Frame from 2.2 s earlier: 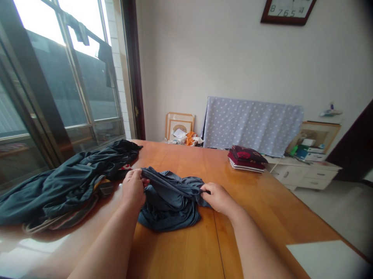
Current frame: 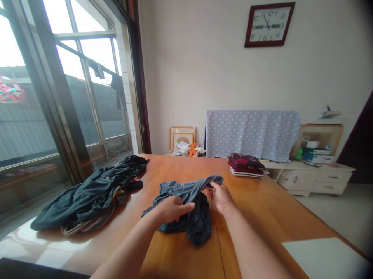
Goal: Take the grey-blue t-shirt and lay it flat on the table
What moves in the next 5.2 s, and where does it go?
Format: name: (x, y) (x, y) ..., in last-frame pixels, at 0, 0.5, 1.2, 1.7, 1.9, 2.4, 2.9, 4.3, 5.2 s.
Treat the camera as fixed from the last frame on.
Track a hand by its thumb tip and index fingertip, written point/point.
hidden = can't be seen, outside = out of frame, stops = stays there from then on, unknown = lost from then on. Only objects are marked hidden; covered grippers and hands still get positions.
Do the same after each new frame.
grey-blue t-shirt: (185, 209) (182, 204) (186, 175) (196, 221) (199, 246) (192, 194) (192, 185) (191, 198) (190, 201)
left hand: (194, 205)/(182, 217) (176, 202)/(178, 205) (167, 147)/(152, 115) (149, 173)/(150, 169) (150, 206)/(150, 222) (163, 160)/(161, 154) (177, 205)/(174, 197) (129, 214)/(123, 215) (125, 223)/(127, 216)
right hand: (210, 181)/(208, 182) (216, 174)/(215, 173) (275, 133)/(273, 127) (254, 170)/(251, 168) (256, 208)/(254, 210) (213, 157)/(217, 148) (225, 199)/(226, 197) (271, 233)/(268, 234) (273, 222)/(273, 222)

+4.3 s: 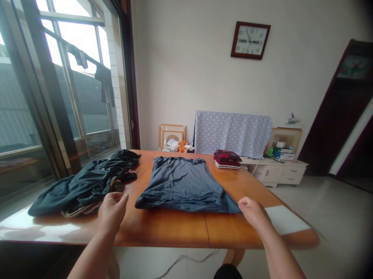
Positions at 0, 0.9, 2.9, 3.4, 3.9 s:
grey-blue t-shirt: (182, 184) (182, 184) (178, 184) (180, 158) (181, 184)
left hand: (129, 196)/(123, 198) (127, 202)/(128, 198) (151, 165)/(150, 161) unknown
right hand: (240, 204)/(239, 205) (242, 196)/(242, 196) unknown

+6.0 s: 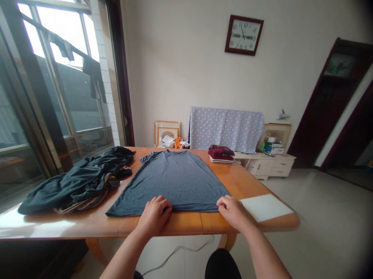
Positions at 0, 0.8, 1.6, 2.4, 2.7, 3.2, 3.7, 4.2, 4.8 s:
left hand: (169, 208)/(171, 211) (169, 206)/(168, 211) (145, 205)/(145, 204) (143, 207)/(145, 205) (137, 207)/(139, 206) (111, 206)/(108, 210) (148, 210)/(150, 210) (153, 219)/(157, 220) (165, 218)/(165, 220)
right hand: (223, 207)/(218, 207) (217, 205)/(218, 208) (240, 201)/(238, 197) (234, 203)/(234, 202) (233, 202)/(233, 199) (233, 202)/(234, 199) (211, 205)/(209, 203) (175, 209)/(174, 211) (175, 200)/(178, 206)

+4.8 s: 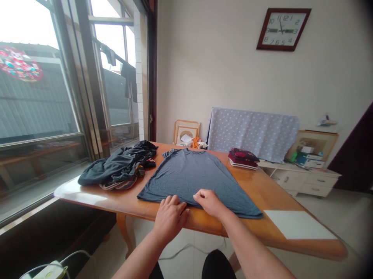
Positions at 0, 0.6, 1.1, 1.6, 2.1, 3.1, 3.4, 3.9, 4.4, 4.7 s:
left hand: (188, 210)/(187, 212) (185, 215)/(188, 211) (184, 216)/(186, 214) (162, 202)/(164, 198) (141, 193)/(140, 196) (183, 205)/(186, 205) (183, 204)/(186, 205) (185, 199)/(184, 204) (185, 205)/(186, 204) (187, 201)/(186, 205)
right hand: (196, 195)/(198, 201) (195, 189)/(194, 188) (184, 202)/(181, 203) (181, 202)/(177, 200) (182, 202)/(178, 201) (208, 208)/(207, 209) (207, 204)/(207, 206) (201, 206)/(202, 207) (204, 207)/(204, 209) (204, 205)/(202, 204)

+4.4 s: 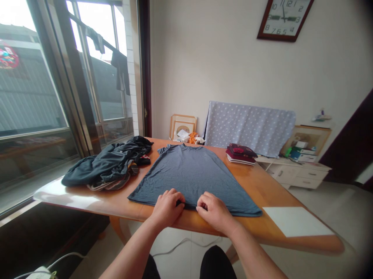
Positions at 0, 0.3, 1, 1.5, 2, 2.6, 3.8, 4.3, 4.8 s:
right hand: (202, 207)/(201, 210) (202, 205)/(200, 204) (200, 207)/(197, 212) (219, 204)/(216, 205) (202, 206)/(202, 209) (203, 206)/(200, 210) (202, 212)/(196, 213) (201, 203)/(198, 207) (205, 209)/(203, 212)

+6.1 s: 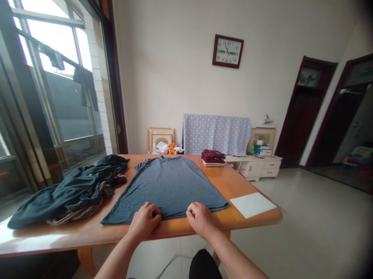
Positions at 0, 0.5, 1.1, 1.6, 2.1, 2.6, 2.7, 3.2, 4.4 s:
right hand: (192, 213)/(191, 216) (192, 213)/(190, 216) (192, 214)/(191, 217) (204, 205)/(203, 208) (217, 200)/(215, 201) (180, 208)/(179, 211) (177, 209)/(176, 210) (172, 212)/(171, 212) (173, 216)/(171, 219)

